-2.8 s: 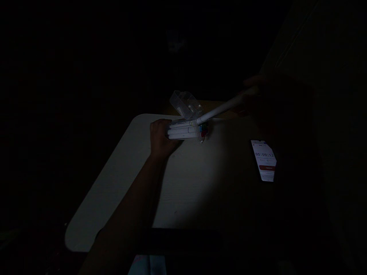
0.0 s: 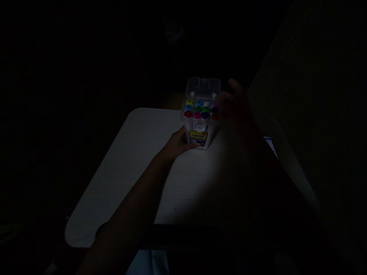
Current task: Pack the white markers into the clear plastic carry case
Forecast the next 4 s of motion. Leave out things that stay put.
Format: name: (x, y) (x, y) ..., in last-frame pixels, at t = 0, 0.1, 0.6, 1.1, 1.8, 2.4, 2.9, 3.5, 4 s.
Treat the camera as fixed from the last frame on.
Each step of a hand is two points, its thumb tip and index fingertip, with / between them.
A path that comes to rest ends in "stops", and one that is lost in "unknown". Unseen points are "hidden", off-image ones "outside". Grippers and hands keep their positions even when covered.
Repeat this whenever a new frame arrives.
right hand: (219, 96)/(225, 79) (219, 98)/(231, 66) (211, 105)/(199, 96) (198, 127)/(185, 102) (197, 121)/(190, 98) (197, 118)/(190, 97) (198, 122)/(187, 105) (199, 113)/(189, 104) (199, 114)/(190, 102)

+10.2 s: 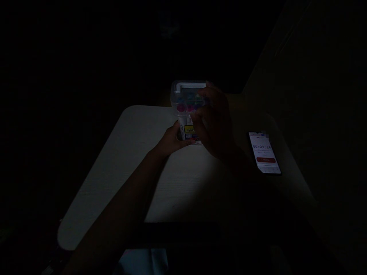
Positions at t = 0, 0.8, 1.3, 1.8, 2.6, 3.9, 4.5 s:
clear plastic marker carry case: (190, 116) (196, 117) (212, 138) (199, 124) (195, 129) (188, 125) (190, 126)
left hand: (196, 142)/(190, 125) (198, 147)/(193, 129) (205, 158)/(205, 135) (199, 148)/(194, 128) (190, 137)/(182, 117) (180, 130)/(175, 115) (179, 129)/(176, 114)
right hand: (194, 113)/(188, 115) (207, 108)/(203, 67) (249, 70)/(237, 61) (220, 95)/(211, 90) (217, 127)/(216, 121) (213, 128)/(210, 126) (211, 132)/(208, 127)

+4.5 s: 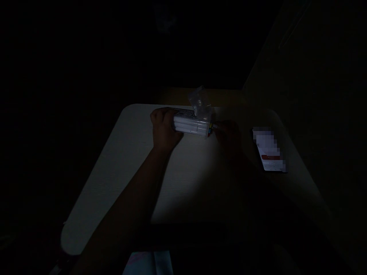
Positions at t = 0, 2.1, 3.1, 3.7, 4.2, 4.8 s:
white marker: (213, 126) (232, 129) (239, 126) stops
right hand: (215, 129)/(211, 124) (228, 138)/(230, 130) (214, 136)/(208, 132) (213, 125)/(207, 119) (221, 124)/(216, 121) (221, 128)/(215, 122)

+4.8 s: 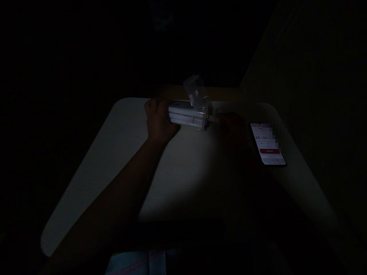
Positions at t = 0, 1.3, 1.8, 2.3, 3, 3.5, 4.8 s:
white marker: (213, 118) hidden hidden (231, 124) (229, 122) (228, 122) hidden

